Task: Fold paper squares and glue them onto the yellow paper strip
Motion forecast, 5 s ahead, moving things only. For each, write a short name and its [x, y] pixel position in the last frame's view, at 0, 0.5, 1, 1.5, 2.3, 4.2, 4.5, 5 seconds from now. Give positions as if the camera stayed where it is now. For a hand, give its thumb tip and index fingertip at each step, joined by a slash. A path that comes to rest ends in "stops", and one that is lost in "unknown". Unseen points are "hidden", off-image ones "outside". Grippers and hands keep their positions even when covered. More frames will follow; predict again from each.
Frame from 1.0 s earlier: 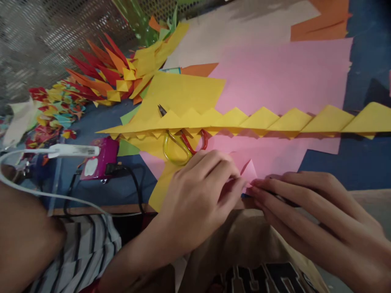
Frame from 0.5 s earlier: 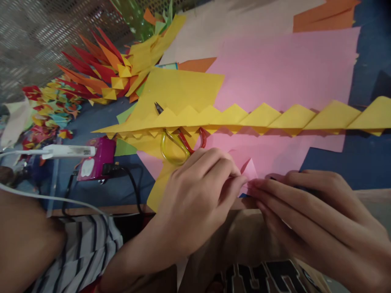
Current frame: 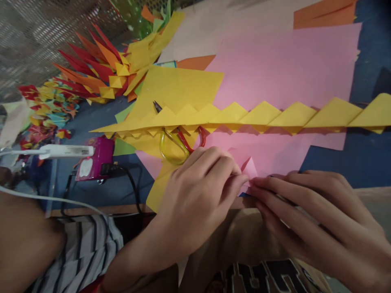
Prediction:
small folded pink paper: [247, 170] [242, 168] [240, 170] [240, 168] [238, 168] [247, 170] [240, 174] [235, 169]
left hand: [242, 174]/[235, 180] [231, 192]/[242, 182] [234, 192]/[242, 183] [234, 188]/[237, 191] [233, 197]/[242, 192] [241, 174]/[239, 183] [224, 175]/[234, 174] [228, 203]/[232, 180]
right hand: [266, 207]/[258, 194] [270, 202]/[258, 187] [275, 204]/[256, 194] [273, 202]/[256, 188] [276, 204]/[260, 196] [272, 209]/[256, 196] [272, 204]/[254, 196] [272, 200]/[257, 189]

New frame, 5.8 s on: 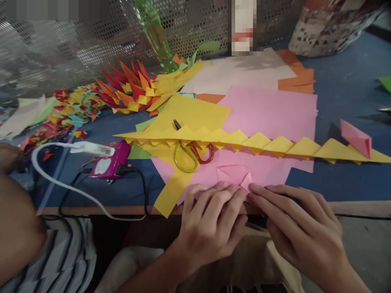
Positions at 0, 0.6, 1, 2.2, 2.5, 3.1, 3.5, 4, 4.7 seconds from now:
small folded pink paper: [236, 177] [241, 187] [242, 187] [237, 183] [237, 182] [240, 183] [239, 184] [234, 187] [233, 188]
left hand: [242, 213]/[243, 191] [243, 216]/[243, 208] [225, 197]/[230, 194] [225, 192]/[231, 190] [227, 189]/[231, 192] [225, 188]/[229, 191] [225, 187]/[230, 188] [230, 212]/[228, 194] [224, 205]/[222, 194]
right hand: [270, 210]/[253, 197] [273, 210]/[252, 196] [266, 210]/[254, 198] [240, 217]/[236, 197] [250, 197]/[240, 189] [269, 218]/[242, 202] unknown

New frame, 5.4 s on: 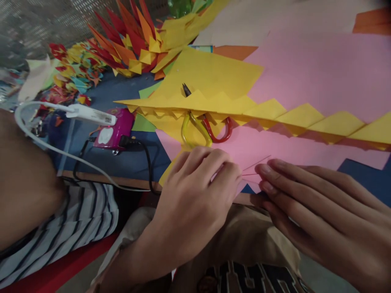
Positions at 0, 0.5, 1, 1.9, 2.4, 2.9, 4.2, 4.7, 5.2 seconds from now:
small folded pink paper: [248, 175] [244, 176] [247, 177] [263, 172] [274, 179] [281, 182] [273, 167] [279, 174] [283, 174]
left hand: [236, 177]/[233, 180] [223, 172]/[222, 176] [230, 189]/[232, 185] [253, 196]/[260, 184] [265, 205]/[279, 197] [278, 208]/[282, 193] [262, 180]/[270, 183] [277, 175]/[276, 178] [275, 174]/[274, 175]
right hand: [271, 200]/[263, 190] [269, 201]/[264, 190] [270, 200]/[264, 190] [286, 204]/[280, 186] [305, 209]/[296, 190] [306, 207]/[297, 197] [288, 204]/[283, 190] [283, 206]/[279, 191] [285, 208]/[282, 194]

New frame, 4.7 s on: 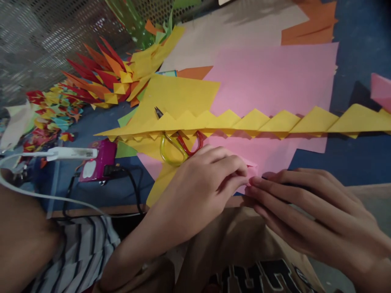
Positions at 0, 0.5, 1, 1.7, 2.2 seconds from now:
small folded pink paper: [249, 173] [251, 173] [239, 167] [245, 172] [249, 181]
left hand: [245, 175]/[245, 178] [243, 175]/[243, 176] [237, 202]/[238, 179] [242, 204]/[244, 189] [233, 201]/[240, 192]
right hand: [260, 202]/[251, 189] [260, 204]/[252, 192] [261, 201]/[252, 192] [282, 195]/[260, 184] [272, 190]/[253, 175]

